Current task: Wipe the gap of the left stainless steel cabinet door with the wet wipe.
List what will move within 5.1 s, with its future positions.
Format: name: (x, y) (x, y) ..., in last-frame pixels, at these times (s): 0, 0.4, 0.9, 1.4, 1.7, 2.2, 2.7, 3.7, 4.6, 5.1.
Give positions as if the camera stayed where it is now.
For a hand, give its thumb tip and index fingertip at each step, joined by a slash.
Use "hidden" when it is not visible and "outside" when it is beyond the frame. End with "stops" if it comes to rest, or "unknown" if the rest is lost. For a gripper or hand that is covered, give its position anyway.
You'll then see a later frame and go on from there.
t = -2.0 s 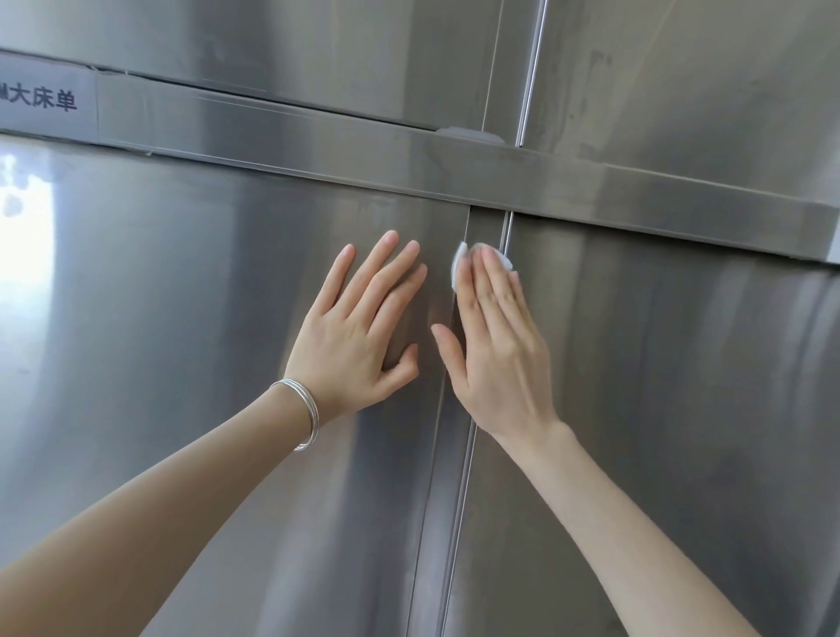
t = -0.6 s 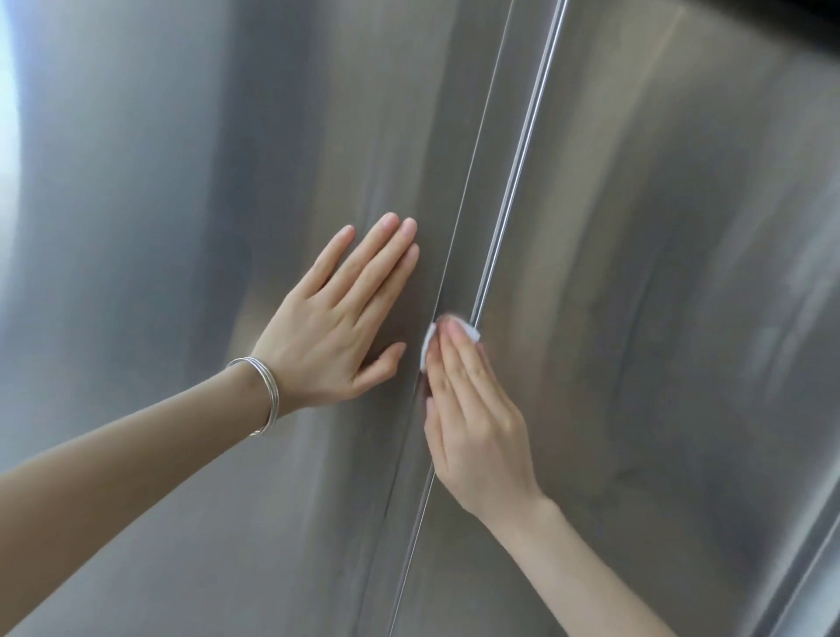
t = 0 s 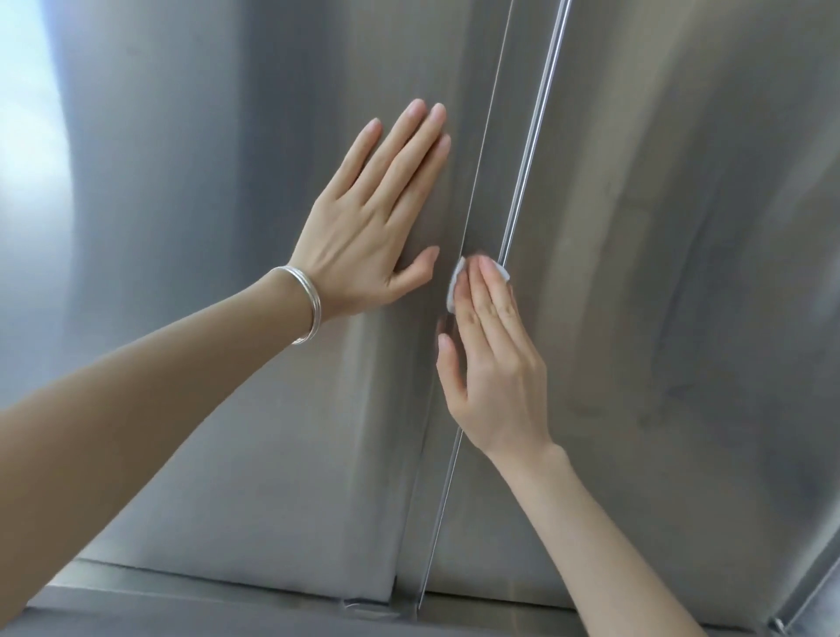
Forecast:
white wet wipe: (474, 276) (450, 370) (434, 442) (432, 443) (432, 482) (417, 471) (420, 496) (405, 554) (460, 565) (708, 435)
left hand: (436, 233)/(441, 127) (385, 381)/(401, 311) (387, 420)/(391, 352) (389, 424)/(391, 353) (383, 426)/(388, 354) (378, 430)/(390, 357) (373, 483)/(406, 420) (361, 500)/(400, 446) (375, 481)/(410, 452) (553, 446)/(588, 405)
right hand: (455, 326)/(468, 274) (442, 414)/(447, 366) (421, 470)/(428, 435) (418, 476)/(427, 435) (439, 492)/(425, 477) (425, 482)/(419, 477) (431, 495)/(421, 491) (418, 539)/(409, 544) (465, 554)/(460, 553) (711, 423)/(725, 417)

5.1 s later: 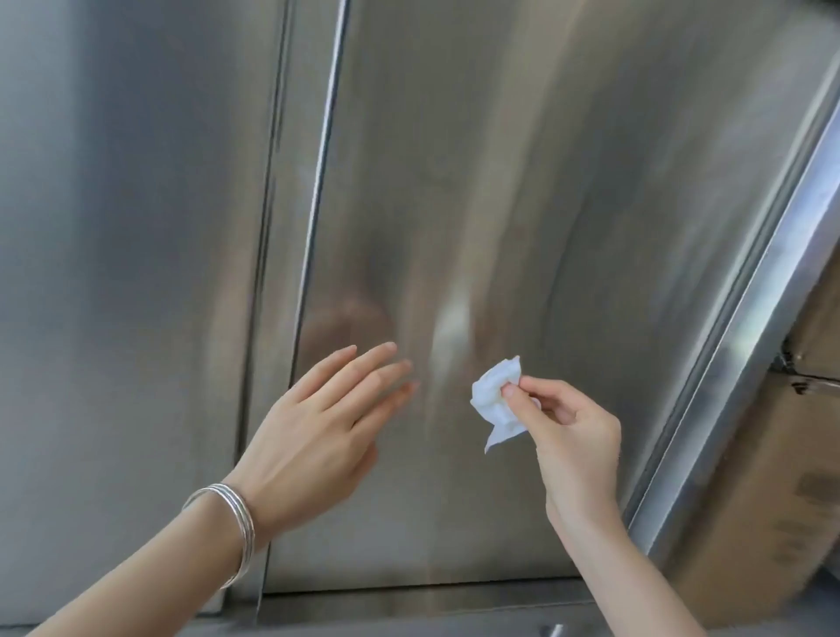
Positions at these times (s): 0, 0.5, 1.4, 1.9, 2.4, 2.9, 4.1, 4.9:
white wet wipe: (500, 399) (794, 225) (839, 99) (831, 103) (812, 105) outside outside (795, 9)
stainless steel sliding door: (525, 276) (525, 276) (464, 222) (459, 220) (426, 227) (430, 195) (273, 293) (273, 293)
left hand: (360, 420)/(402, 380) (680, 220)/(721, 167) (706, 212)/(745, 88) (723, 231)/(723, 104) (665, 215)/(667, 86) (682, 148)/(705, 62) (676, 146)/(714, 57) (678, 145)/(720, 53)
right hand: (505, 389)/(512, 381) (791, 224)/(811, 210) (839, 106)/outside outside/(839, 104) (821, 109)/(828, 106) (820, 1)/outside (794, 16)/outside (794, 27)/(800, 9)

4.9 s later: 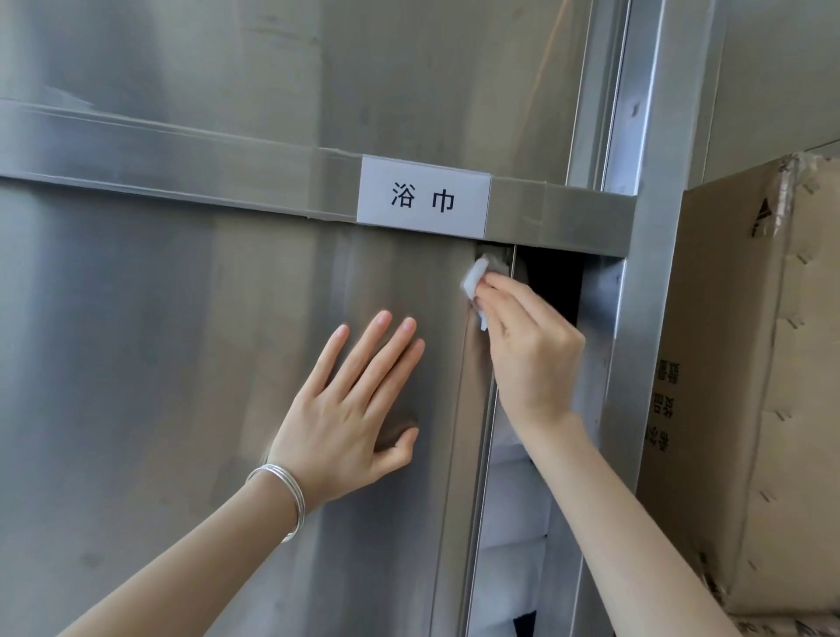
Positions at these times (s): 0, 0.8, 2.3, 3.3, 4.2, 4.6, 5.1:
white wet wipe: (479, 282) (469, 372) (442, 592) outside outside outside outside
stainless steel sliding door: (243, 420) (243, 420) (243, 420) (243, 420) (243, 420) (243, 420) outside
left hand: (406, 415)/(413, 331) (406, 413)/(411, 332) outside/(386, 625) outside/(390, 621) outside outside outside
right hand: (488, 295)/(480, 285) (477, 383)/(471, 372) (464, 590)/(450, 602) outside outside outside outside

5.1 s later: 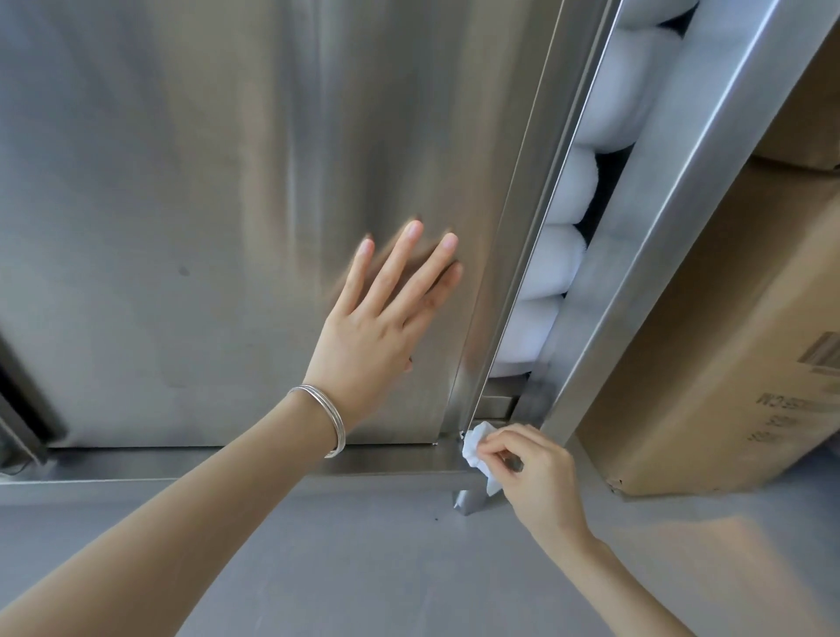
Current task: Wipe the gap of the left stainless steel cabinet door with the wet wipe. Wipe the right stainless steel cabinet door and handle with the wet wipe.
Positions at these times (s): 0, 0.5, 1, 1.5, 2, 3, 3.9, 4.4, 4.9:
white wet wipe: (480, 452) (548, 482) (556, 481) (544, 460) (786, 340) hidden hidden hidden hidden
stainless steel sliding door: (276, 223) (333, 219) (349, 223) (296, 210) (296, 210) hidden hidden hidden hidden
left hand: (387, 344)/(451, 252) (439, 354)/(507, 261) (457, 360)/(519, 261) (459, 331)/(510, 264) (567, 377)/(574, 334) unknown
right hand: (491, 456)/(485, 464) (559, 482)/(558, 489) (565, 479)/(564, 487) (553, 459)/(553, 465) (798, 367)/outside unknown

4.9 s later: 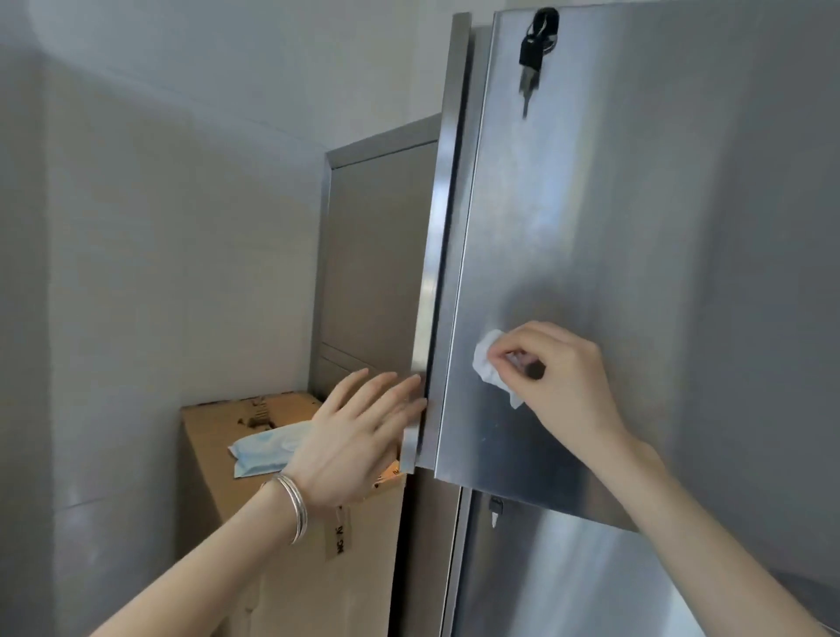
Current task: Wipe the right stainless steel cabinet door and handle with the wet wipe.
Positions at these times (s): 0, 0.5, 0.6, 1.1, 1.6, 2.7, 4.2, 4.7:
white wet wipe: (493, 364) (424, 184) (420, 196) (443, 99) outside (469, 2) (431, 256) (423, 221)
hinged steel door with keys: (643, 276) (684, 290) (691, 287) (708, 295) (687, 306) (701, 292) (702, 273) (696, 277)
left hand: (394, 442)/(419, 402) (473, 333)/(438, 297) (481, 336)/(438, 308) (485, 348)/(440, 315) (480, 335)/(439, 313) (465, 369)/(411, 367) (450, 495)/(403, 453) (450, 499)/(406, 455)
right hand: (505, 362)/(496, 365) (440, 177)/(428, 167) (439, 225)/(417, 191) (477, 108)/(442, 91) outside (504, 11)/(491, 36) (465, 261)/(420, 240) (428, 226)/(427, 213)

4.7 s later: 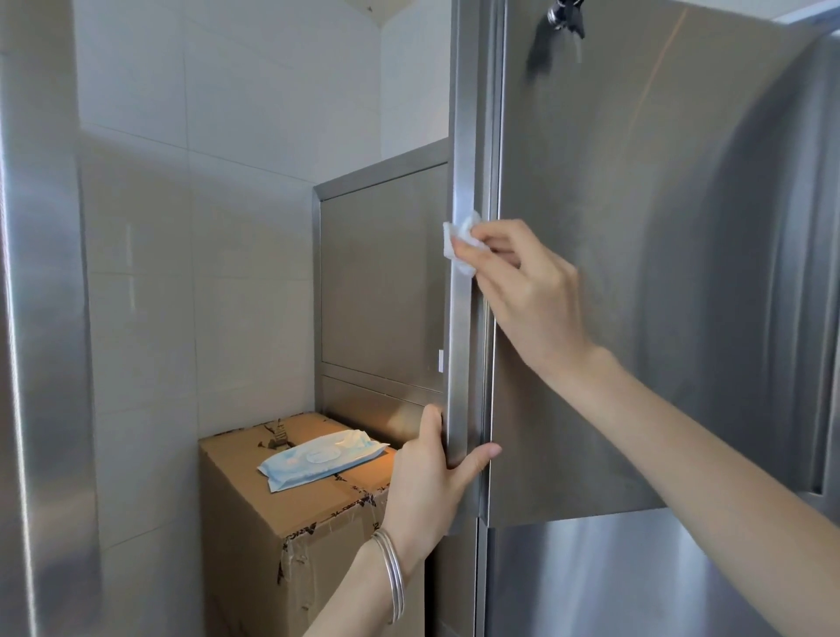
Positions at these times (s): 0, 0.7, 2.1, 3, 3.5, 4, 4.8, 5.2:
white wet wipe: (461, 243) (463, 361) (482, 380) (463, 393) (447, 480) (442, 491) (523, 358) (525, 347)
hinged steel door with keys: (650, 263) (649, 249) (656, 250) (646, 248) (632, 245) (625, 248) (623, 268) (613, 273)
left hand: (500, 445)/(453, 426) (496, 453)/(466, 417) (469, 255)/(452, 275) (465, 258)/(450, 277) (460, 260)/(441, 280) (453, 266)/(431, 288) (458, 281)/(452, 282) (479, 291)/(473, 286)
right hand: (469, 246)/(460, 237) (489, 361)/(465, 361) (502, 371)/(487, 365) (487, 387)/(469, 387) (477, 475)/(448, 480) (472, 492)/(445, 501) (534, 358)/(522, 353) (534, 348)/(522, 344)

